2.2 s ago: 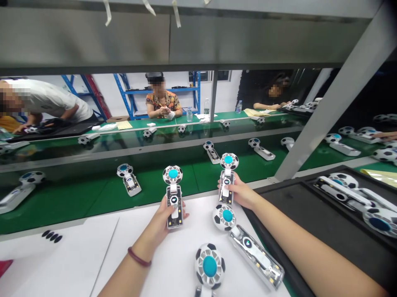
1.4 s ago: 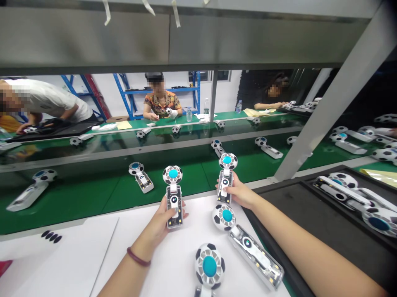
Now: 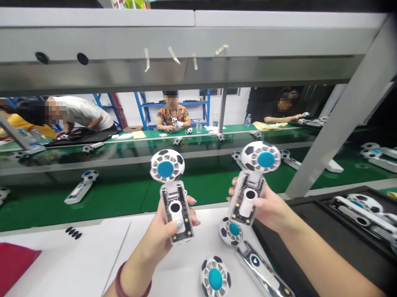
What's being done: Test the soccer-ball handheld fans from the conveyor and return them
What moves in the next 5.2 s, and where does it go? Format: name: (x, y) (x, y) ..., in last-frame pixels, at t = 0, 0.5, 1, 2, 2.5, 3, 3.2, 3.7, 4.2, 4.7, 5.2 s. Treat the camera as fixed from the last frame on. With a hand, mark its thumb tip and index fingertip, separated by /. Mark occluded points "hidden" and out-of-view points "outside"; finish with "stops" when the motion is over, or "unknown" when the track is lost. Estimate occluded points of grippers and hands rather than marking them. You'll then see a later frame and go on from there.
soccer-ball handheld fan: (173, 196) (162, 187) (155, 181) (170, 176) stops
soccer-ball handheld fan: (253, 181) (244, 175) (240, 173) stops
soccer-ball handheld fan: (81, 187) (81, 187) (81, 187) (108, 182) (121, 171) (136, 219) (149, 224) (176, 209) (180, 209) (187, 207) (186, 207)
soccer-ball handheld fan: (146, 184) (146, 184) (146, 184) (189, 185) (184, 178) (203, 192) (213, 193) (210, 197) (223, 195) (227, 192) (227, 191)

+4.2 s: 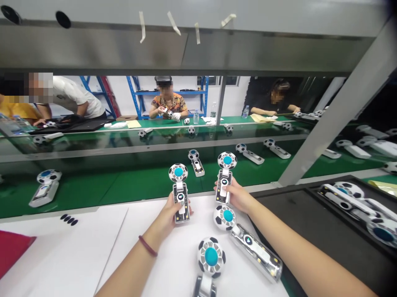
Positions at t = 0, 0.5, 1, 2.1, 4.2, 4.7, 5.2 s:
soccer-ball handheld fan: (180, 193) (183, 193) (183, 193) (182, 193) hidden (176, 160) (179, 163)
soccer-ball handheld fan: (225, 177) (226, 176) (227, 176) (225, 176) hidden (251, 149) (224, 149)
soccer-ball handheld fan: (45, 188) (45, 188) (45, 188) (45, 188) (45, 188) (45, 188) (106, 182)

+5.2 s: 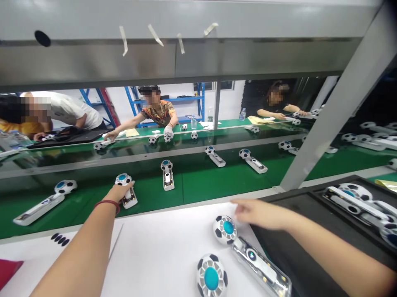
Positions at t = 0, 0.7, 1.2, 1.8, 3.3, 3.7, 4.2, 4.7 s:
soccer-ball handheld fan: (126, 192) (148, 191) (170, 208) (184, 209) (191, 207) stops
soccer-ball handheld fan: (250, 254) (241, 235) (235, 202) (232, 198) stops
right hand: (234, 216)/(230, 201) (230, 204)/(225, 211) (238, 200)/(236, 186) (232, 211)/(229, 195) (233, 207)/(230, 190) stops

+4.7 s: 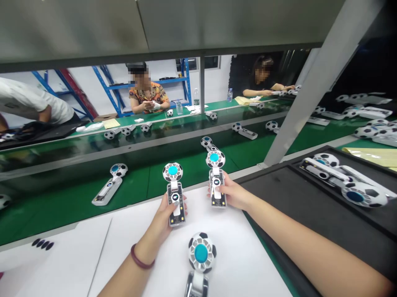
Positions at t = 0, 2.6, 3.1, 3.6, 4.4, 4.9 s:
soccer-ball handheld fan: (174, 194) hidden (119, 174) (107, 174) stops
soccer-ball handheld fan: (216, 178) hidden hidden (242, 142) stops
soccer-ball handheld fan: (110, 184) (110, 184) (110, 184) (110, 184) (193, 166) (207, 167)

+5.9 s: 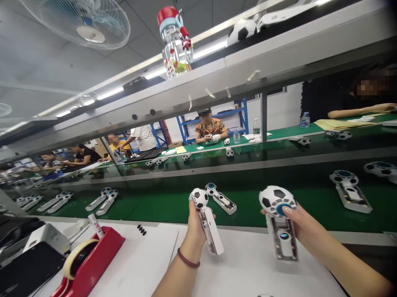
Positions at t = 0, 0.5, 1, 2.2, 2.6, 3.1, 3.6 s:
soccer-ball handheld fan: (281, 221) (262, 224) (262, 216) (259, 219) (258, 217) stops
soccer-ball handheld fan: (206, 219) (228, 226) (224, 218) (228, 221) stops
left hand: (191, 197)/(206, 203) (228, 232)/(229, 229) (228, 231)/(223, 219) (232, 235)/(227, 222) (231, 234)/(227, 222) (234, 239)/(228, 222) (233, 239)/(228, 223)
right hand: (279, 202)/(268, 195) (259, 238)/(256, 232) (263, 230)/(258, 218) (261, 235)/(254, 221) (260, 233)/(255, 220) (264, 235)/(258, 214) (261, 236)/(256, 214)

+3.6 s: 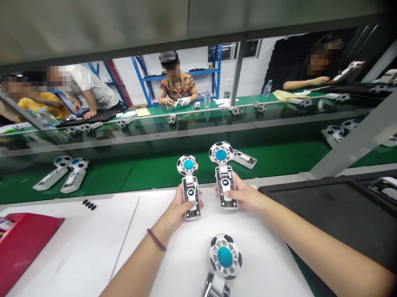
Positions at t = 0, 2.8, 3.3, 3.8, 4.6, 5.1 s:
soccer-ball handheld fan: (225, 175) hidden hidden (261, 151) (242, 151) (242, 151)
soccer-ball handheld fan: (190, 186) hidden hidden (146, 168) (180, 154) (180, 154)
soccer-ball handheld fan: (74, 175) (74, 175) (74, 175) (74, 175) (135, 166) (138, 165)

